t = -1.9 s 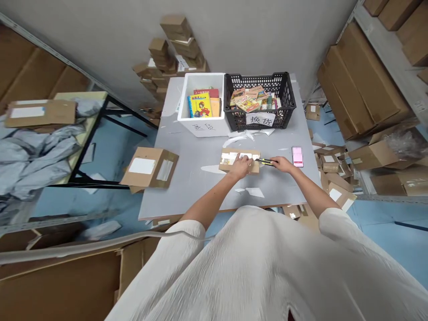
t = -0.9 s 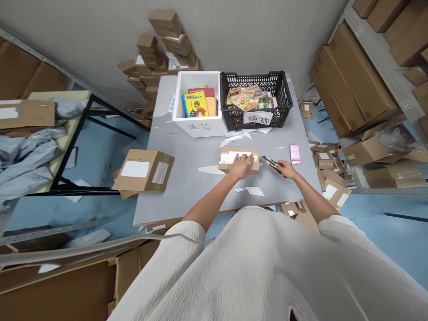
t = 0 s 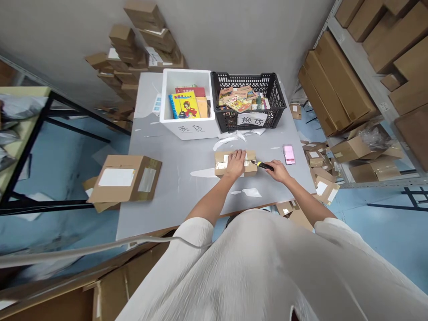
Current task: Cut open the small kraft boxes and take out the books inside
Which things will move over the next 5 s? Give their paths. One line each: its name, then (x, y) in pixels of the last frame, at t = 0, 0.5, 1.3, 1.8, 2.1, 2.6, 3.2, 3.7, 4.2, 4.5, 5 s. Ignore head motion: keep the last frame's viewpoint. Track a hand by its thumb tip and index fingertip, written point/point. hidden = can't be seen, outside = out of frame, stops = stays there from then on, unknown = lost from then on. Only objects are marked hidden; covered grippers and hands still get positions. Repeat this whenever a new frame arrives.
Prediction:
black and yellow utility knife: (264, 165) (265, 165) (270, 156) (249, 152) (246, 154) (248, 163) (255, 155) (254, 161) (263, 161) (261, 161) (258, 160)
left hand: (243, 163)/(246, 151) (242, 166)/(246, 153) (243, 164)/(246, 153) (237, 177)/(236, 165) (231, 173)/(231, 170) (233, 165)/(233, 159) (239, 178)/(247, 160) (241, 175)/(246, 163) stops
right hand: (265, 169)/(263, 163) (266, 168)/(264, 162) (272, 160)/(272, 154) (250, 156)/(249, 151) (247, 158)/(247, 154) (248, 167)/(249, 164) (253, 159)/(254, 157) (252, 165)/(252, 164) (261, 163)/(263, 163) (262, 163)/(261, 163) (261, 160)/(257, 160)

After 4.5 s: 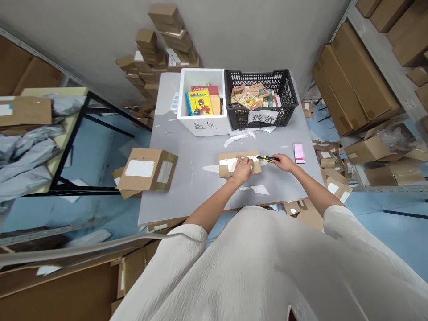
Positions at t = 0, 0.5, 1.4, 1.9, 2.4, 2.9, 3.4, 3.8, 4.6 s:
black and yellow utility knife: (270, 159) (267, 158) (274, 164) (273, 160) (270, 165) (277, 157) (275, 158) (277, 160) (284, 163)
left hand: (252, 174)/(254, 163) (251, 174)/(255, 163) (251, 172)/(254, 163) (246, 160)/(248, 149) (247, 159)/(247, 149) (247, 159)/(248, 151) (241, 164)/(240, 154) (228, 175)/(227, 165) (226, 174)/(226, 169)
right hand: (271, 161)/(270, 161) (270, 158)/(266, 157) (275, 166)/(275, 168) (276, 161)/(273, 161) (272, 168)/(267, 162) (277, 161)/(275, 155) (273, 162)/(273, 159) (277, 165)/(278, 162) (280, 167)/(281, 164)

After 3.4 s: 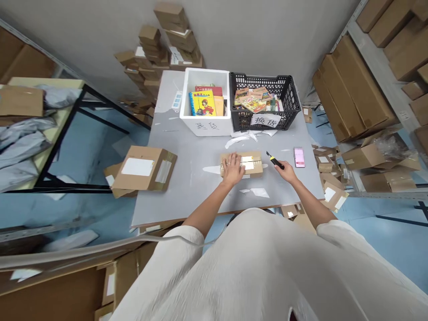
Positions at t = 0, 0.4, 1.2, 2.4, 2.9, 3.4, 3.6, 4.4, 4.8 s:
black and yellow utility knife: (276, 161) (277, 163) (284, 166) (279, 168) stops
left hand: (243, 166)/(242, 156) (229, 177)/(229, 167) (227, 176)/(227, 171) (225, 173)/(229, 170) (231, 183)/(237, 173) (229, 180)/(224, 158) (231, 180)/(229, 153) (233, 181)/(230, 154) (235, 183)/(231, 154)
right hand: (275, 165)/(275, 162) (277, 168)/(278, 165) (280, 170)/(281, 167) (255, 155)/(256, 149) (249, 164)/(254, 150) (254, 164)/(254, 148) (260, 161)/(259, 147) (253, 162)/(246, 160) (246, 176)/(238, 173)

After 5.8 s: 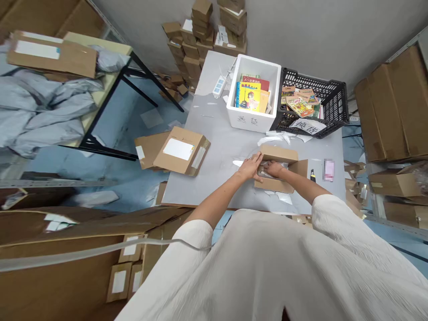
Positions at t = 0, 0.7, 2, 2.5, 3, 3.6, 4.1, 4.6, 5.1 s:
small kraft box: (277, 169) (275, 169) (270, 167) (274, 167) (275, 166) (273, 156) (251, 138) stops
white translucent wrapping: (270, 169) (280, 163) hidden (311, 173) (311, 173) (311, 173) (311, 173) (311, 173) (307, 171)
small picture book with pink back: hidden (278, 164) hidden hidden hidden hidden (305, 173) stops
left hand: (263, 183)/(264, 153) (261, 180)/(263, 152) (260, 180)/(259, 152) (262, 180)/(261, 155) (263, 174)/(258, 154) (257, 180)/(261, 159) (237, 162)/(241, 146) (262, 164)/(268, 153) (288, 180)/(293, 175)
right hand: (268, 173)/(266, 174) (292, 162)/(290, 163) unknown

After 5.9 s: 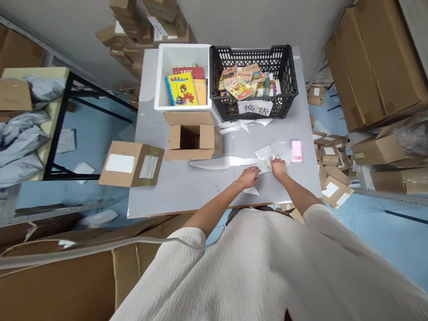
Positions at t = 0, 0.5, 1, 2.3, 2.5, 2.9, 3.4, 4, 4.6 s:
white translucent wrapping: (270, 155) (262, 158) (243, 156) (192, 138) stops
small picture book with pink back: (267, 161) (267, 161) (267, 161) (267, 161) (267, 161) (267, 161) (266, 158) (262, 159) (258, 161)
left hand: (256, 178)/(261, 172) (261, 164)/(263, 154) (244, 153)/(246, 150) (191, 145)/(197, 137) (191, 144)/(198, 139) (218, 149)/(226, 146) (252, 166)/(258, 161) (260, 178)/(262, 169) (259, 178)/(258, 171)
right hand: (272, 167)/(270, 164) (267, 160)/(264, 159) (245, 152)/(245, 152) (204, 146)/(202, 140) (206, 146)/(204, 140) (236, 150)/(234, 144) (273, 162)/(271, 157) (267, 168)/(264, 164) (261, 165)/(261, 162)

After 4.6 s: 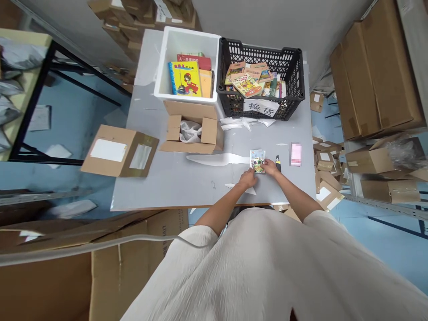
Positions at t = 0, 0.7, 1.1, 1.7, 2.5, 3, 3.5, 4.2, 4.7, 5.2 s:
small picture book with pink back: (257, 161) (245, 160) (252, 157) (249, 151) (247, 148) (249, 122) (252, 111) (252, 108) (254, 100) (254, 79)
left hand: (257, 179)/(256, 171) (241, 166)/(243, 166) (243, 164)/(247, 162) (251, 153)/(252, 156) (242, 151)/(242, 153) (242, 135)/(243, 133) (246, 124)/(245, 124) (246, 119)/(246, 119) (247, 108)/(245, 106) (250, 128)/(249, 124)
right hand: (260, 166)/(260, 163) (259, 163)/(257, 163) (259, 164)/(260, 163) (251, 162)/(249, 159) (254, 156)/(259, 156) (255, 133)/(259, 133) (258, 121)/(261, 122) (259, 116)/(262, 118) (260, 107)/(262, 106) (263, 125)/(265, 123)

